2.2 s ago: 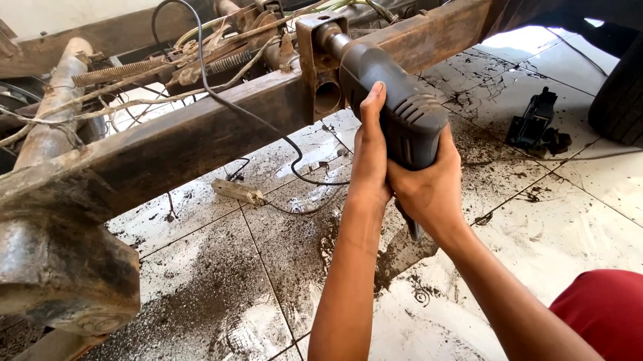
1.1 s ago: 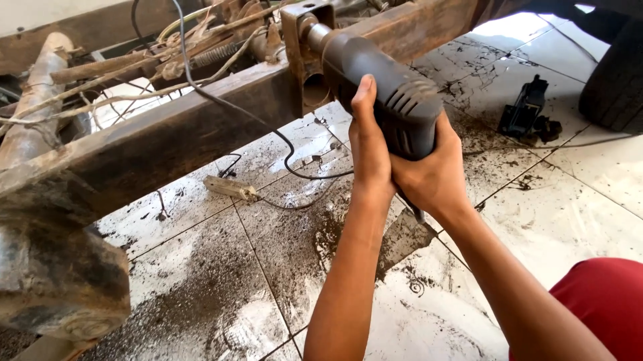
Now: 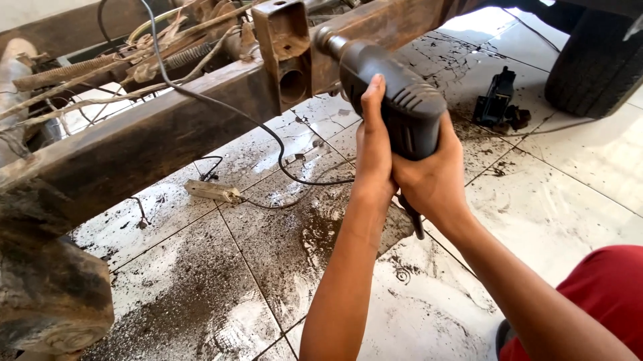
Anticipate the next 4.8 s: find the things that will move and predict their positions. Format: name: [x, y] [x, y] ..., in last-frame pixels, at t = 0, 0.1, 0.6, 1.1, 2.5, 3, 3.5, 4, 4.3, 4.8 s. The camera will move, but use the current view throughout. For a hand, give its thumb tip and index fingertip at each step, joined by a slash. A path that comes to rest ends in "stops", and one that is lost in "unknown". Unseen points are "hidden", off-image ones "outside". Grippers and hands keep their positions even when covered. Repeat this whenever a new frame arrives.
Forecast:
dark gray corded power drill: [392, 88] [396, 96] [404, 96] [378, 107] [274, 105] [281, 107] [293, 105] [292, 109] [309, 110] [332, 120]
left hand: [378, 85]/[408, 98] [384, 94]/[408, 108] [402, 96]/[414, 104] [371, 108]/[372, 109] [253, 102]/[276, 104] [262, 107]/[288, 111] [280, 107]/[305, 114] [281, 110]/[306, 119] [298, 108]/[315, 115] [323, 117]/[334, 123]
right hand: [382, 148]/[411, 108] [384, 151]/[413, 112] [386, 158]/[415, 126] [373, 173]/[385, 142] [286, 165]/[299, 121] [288, 167]/[302, 124] [297, 163]/[315, 121] [299, 168]/[314, 130] [312, 167]/[328, 130] [331, 177]/[348, 145]

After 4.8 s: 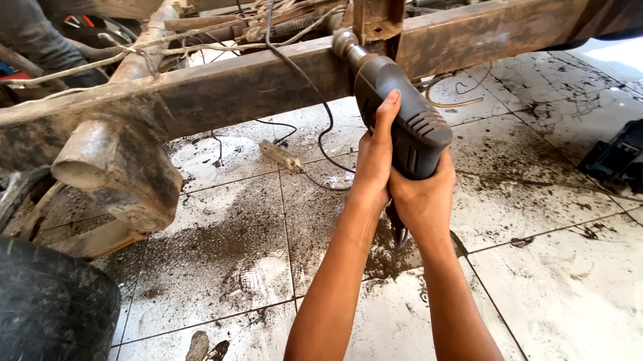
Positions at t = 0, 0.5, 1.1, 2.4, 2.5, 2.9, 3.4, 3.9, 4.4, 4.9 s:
dark gray corded power drill: [404, 106] [428, 91] [385, 93] [449, 130] [425, 123] [370, 98] [320, 85] stops
left hand: [393, 99]/[407, 113] [440, 102]/[442, 100] [367, 82]/[399, 88] [429, 106]/[448, 135] [397, 90]/[430, 119] [340, 64]/[377, 79] [282, 52]/[326, 64] [285, 51]/[333, 70] [285, 54]/[335, 70] [281, 57]/[332, 72]
right hand: [386, 159]/[413, 134] [410, 188]/[430, 147] [441, 12]/outside [448, 97]/[437, 122] [421, 100]/[421, 133] [427, 224]/[419, 190] [381, 98]/[381, 34] [382, 77]/[382, 44] [371, 56]/[362, 32] [358, 51]/[352, 41]

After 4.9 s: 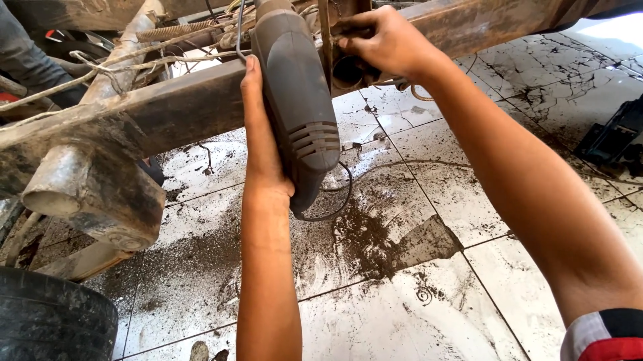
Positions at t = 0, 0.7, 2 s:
dark gray corded power drill: [296, 85] [321, 92] [449, 56]
left hand: [249, 60]/[311, 69] [279, 70]/[340, 88] [442, 54]/[442, 70]
right hand: [341, 43]/[335, 32] [352, 65]/[338, 39] [461, 126]/[465, 93]

